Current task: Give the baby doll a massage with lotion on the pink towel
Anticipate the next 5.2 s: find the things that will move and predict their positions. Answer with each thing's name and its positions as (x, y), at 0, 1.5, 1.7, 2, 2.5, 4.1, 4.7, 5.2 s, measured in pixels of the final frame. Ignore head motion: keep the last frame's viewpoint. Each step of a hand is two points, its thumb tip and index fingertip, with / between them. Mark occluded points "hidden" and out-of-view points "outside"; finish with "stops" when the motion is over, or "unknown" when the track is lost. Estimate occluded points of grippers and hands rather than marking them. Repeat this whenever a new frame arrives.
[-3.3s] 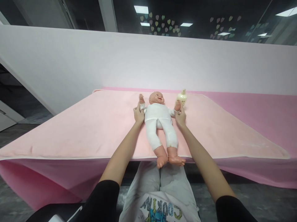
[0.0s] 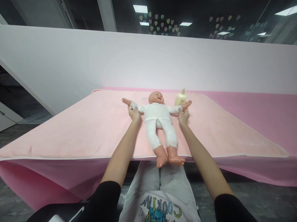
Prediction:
left hand: (137, 108)/(133, 103) (135, 108)/(133, 106) (140, 108)/(136, 101) (144, 111)/(148, 104) (144, 111)/(149, 104) unknown
right hand: (180, 110)/(182, 106) (181, 111)/(183, 111) (180, 109)/(181, 107) (172, 114)/(172, 106) (172, 113)/(170, 106) (180, 112)/(181, 111) stops

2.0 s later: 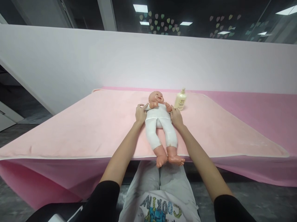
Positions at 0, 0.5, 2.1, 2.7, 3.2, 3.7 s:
right hand: (172, 113)/(172, 106) (172, 113)/(170, 106) (180, 111)/(181, 110) stops

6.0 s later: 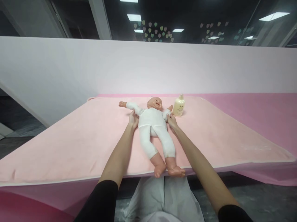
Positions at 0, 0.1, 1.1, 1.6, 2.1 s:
left hand: (135, 108)/(138, 109) (134, 108)/(138, 110) (140, 120)/(137, 117) (140, 120)/(138, 120) (137, 115)/(138, 116)
right hand: (167, 114)/(165, 116) (166, 114)/(165, 117) (167, 122)/(167, 118) (168, 121)/(169, 122) (168, 118)/(166, 118)

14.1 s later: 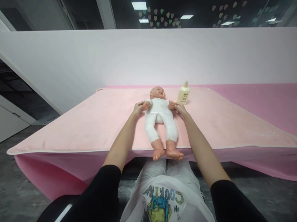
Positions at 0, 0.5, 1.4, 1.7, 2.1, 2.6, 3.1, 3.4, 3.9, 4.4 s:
left hand: (147, 105)/(148, 103) (148, 100)/(145, 107) (147, 105)/(147, 103) (148, 101)/(146, 106) (149, 104)/(147, 104) (133, 100)/(137, 101) (126, 103)/(123, 101) (149, 112)/(153, 107) (154, 139)/(161, 139) unknown

